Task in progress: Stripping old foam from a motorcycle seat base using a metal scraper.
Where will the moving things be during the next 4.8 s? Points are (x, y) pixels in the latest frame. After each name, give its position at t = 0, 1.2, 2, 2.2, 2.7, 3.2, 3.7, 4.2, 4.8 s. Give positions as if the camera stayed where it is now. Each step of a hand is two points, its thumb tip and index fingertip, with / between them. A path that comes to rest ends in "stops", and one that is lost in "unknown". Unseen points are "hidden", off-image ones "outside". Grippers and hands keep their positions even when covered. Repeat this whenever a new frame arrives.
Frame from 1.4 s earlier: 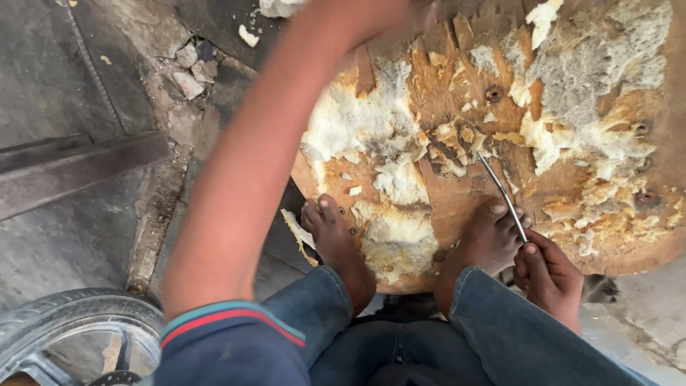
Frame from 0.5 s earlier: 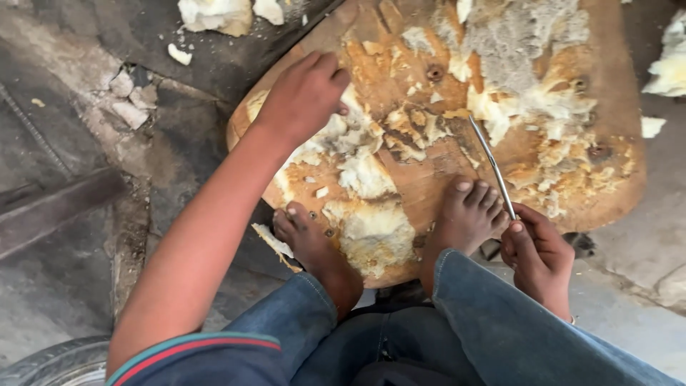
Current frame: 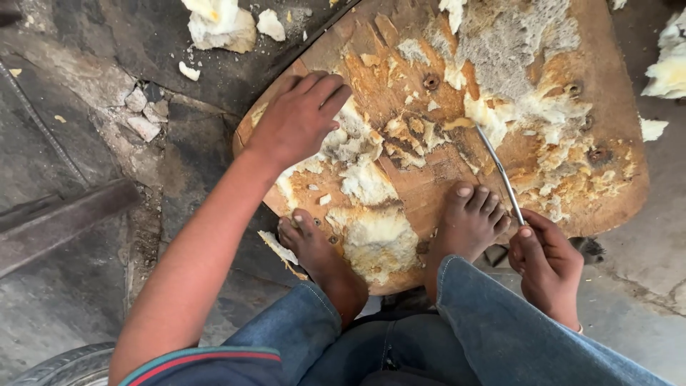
flat-tipped metal scraper: (506, 182) (473, 136) (430, 103) (430, 103) (424, 92) (413, 77) (419, 92) (424, 106) (414, 49)
left hand: (335, 126)/(348, 87) (248, 29)/(230, 9) (433, 115)/(448, 146) (433, 114)/(442, 147) (428, 104)/(440, 138) (419, 88)/(432, 121) outside/(439, 7) (430, 117)/(443, 146) (424, 68)/(443, 102)
right hand: (525, 232)/(518, 214) (497, 191)/(496, 167) (462, 186)/(459, 184) (458, 187)/(458, 190) (457, 176)/(456, 181) (451, 159)/(447, 162) (447, 70)/(444, 96) (462, 185)/(457, 179) (462, 145)/(458, 144)

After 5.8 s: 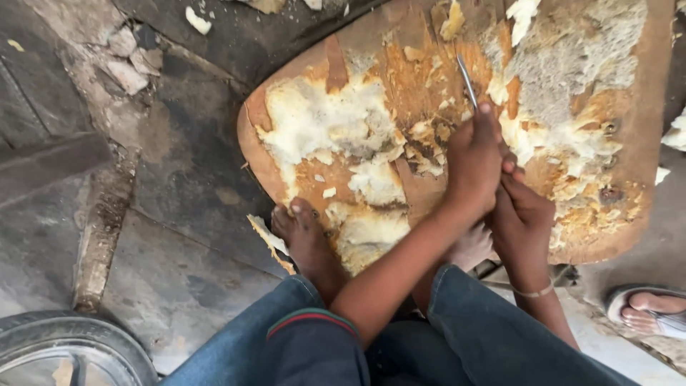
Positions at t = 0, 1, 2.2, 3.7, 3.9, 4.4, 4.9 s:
flat-tipped metal scraper: (471, 91) (465, 71) (508, 160) (513, 161) (523, 159) (519, 148) (519, 114)
narrow cream foam strip: (497, 84) (497, 84) (497, 84) (497, 84) (497, 84) (497, 84) (523, 74)
left hand: (483, 107)/(497, 143) (473, 84)/(486, 121) (516, 179)/(526, 213) (528, 175)/(531, 217) (537, 168)/(544, 204) (533, 158)/(540, 201) (533, 127)/(540, 164)
right hand: (499, 185)/(489, 176) (487, 167)/(485, 166) (516, 247)/(512, 238) (509, 240)/(504, 236) (518, 245)/(515, 236) (515, 226)/(512, 219) (520, 209)/(518, 202)

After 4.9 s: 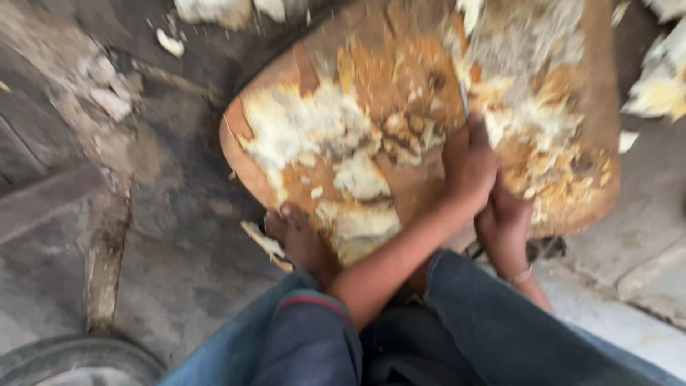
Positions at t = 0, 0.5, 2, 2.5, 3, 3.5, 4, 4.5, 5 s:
flat-tipped metal scraper: (465, 103) (467, 121) (461, 86) (449, 76) (446, 69) (446, 114) (440, 65) (453, 94) (466, 110)
narrow cream foam strip: (462, 66) (458, 67) (456, 56) (447, 50) (454, 65) (454, 65) (454, 65) (454, 65) (464, 77)
left hand: (476, 112)/(491, 145) (480, 136)/(493, 171) (475, 98)/(486, 140) (462, 80)/(473, 119) (462, 82)/(472, 117) (465, 125)/(477, 158) (453, 99)/(467, 137) (464, 97)/(473, 136) (479, 126)/(483, 160)
right hand: (485, 191)/(482, 184) (482, 209)/(484, 192) (478, 172)/(476, 175) (468, 162)/(466, 166) (470, 169)/(470, 141) (473, 196)/(467, 196) (463, 184)/(458, 182) (465, 180)/(463, 169) (473, 196)/(468, 185)

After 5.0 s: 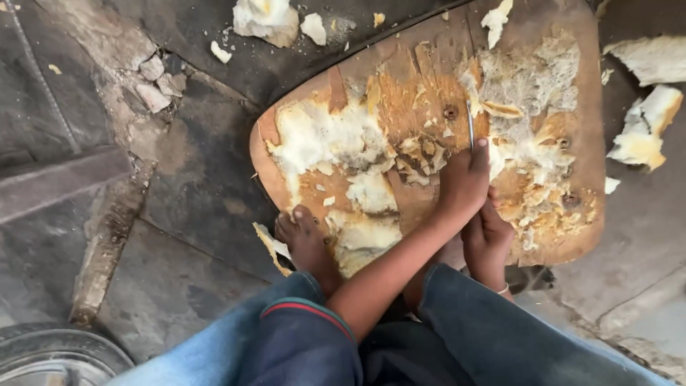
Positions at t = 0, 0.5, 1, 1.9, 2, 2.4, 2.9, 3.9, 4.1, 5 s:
flat-tipped metal scraper: (471, 129) (540, 192) (551, 181) (509, 307) (504, 315) (481, 318) (492, 313) (511, 300) (506, 296) (505, 290)
narrow cream foam strip: (471, 91) (466, 77) hidden hidden hidden hidden hidden hidden hidden hidden
left hand: (481, 142)/(483, 174) (452, 49)/(458, 35) (435, 14)/(453, 5) (504, 232)/(566, 225) (512, 260)/(530, 237) (476, 327)/(461, 332) (479, 321)/(479, 333) (504, 314)/(496, 323) (498, 313)/(492, 323) (496, 303)/(486, 311)
right hand: (473, 208)/(469, 199) (526, 240)/(528, 220) (540, 231)/(537, 212) (483, 333)/(485, 324) (476, 339)/(478, 333) (477, 356)/(481, 342) (485, 349)/(491, 338) (499, 337)/(510, 327) (493, 336)/(503, 327) (491, 330)/(503, 322)

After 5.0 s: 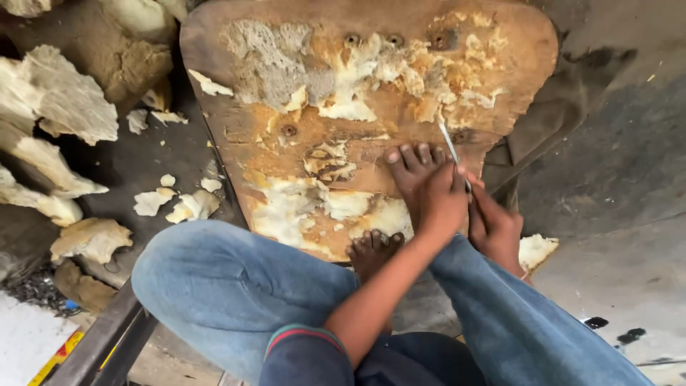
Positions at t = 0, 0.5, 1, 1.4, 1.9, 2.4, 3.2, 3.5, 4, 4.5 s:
flat-tipped metal scraper: (450, 147) (445, 146) (436, 144) (445, 167) (435, 150) (425, 149) (439, 135) (430, 129) (440, 129) (445, 127)
left hand: (462, 164)/(471, 176) (454, 159)/(462, 169) (450, 161)/(460, 172) (461, 186)/(468, 194) (454, 171)/(456, 177) (438, 167)/(444, 174) (449, 151)/(455, 161) (435, 138)/(447, 150) (447, 151)/(452, 152) (450, 144)/(457, 150)
right hand: (471, 198)/(472, 180) (465, 190)/(461, 166) (462, 192)/(457, 169) (468, 213)/(465, 192) (461, 201)/(457, 181) (447, 198)/(446, 179) (456, 184)/(454, 161) (443, 176)/(440, 149) (452, 185)/(454, 162) (451, 184)/(456, 155)

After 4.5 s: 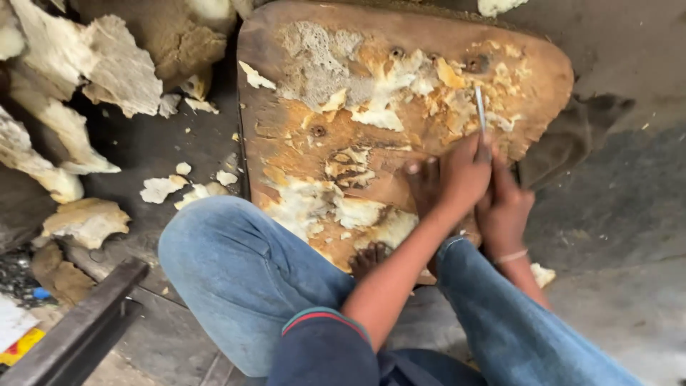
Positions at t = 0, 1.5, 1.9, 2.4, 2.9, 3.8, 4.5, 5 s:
flat-tipped metal scraper: (481, 116) (471, 117) (464, 128) (469, 110) (462, 96) (424, 71) (436, 84) (465, 106)
orange foam flake: (449, 74) (449, 74) (449, 74) (449, 74) (449, 74) (371, 14) (410, 22) (445, 13)
left hand: (484, 135)/(490, 144) (479, 133)/(484, 144) (472, 154)/(473, 149) (489, 123)/(500, 129) (475, 98)/(488, 109) (441, 83)/(455, 90) (448, 101)/(458, 104) (478, 122)/(484, 126)
right hand: (484, 172)/(492, 141) (473, 172)/(481, 149) (468, 187)/(474, 162) (514, 158)/(504, 136) (499, 128)/(490, 109) (466, 108)/(459, 94) (467, 128)/(460, 109) (492, 156)/(490, 134)

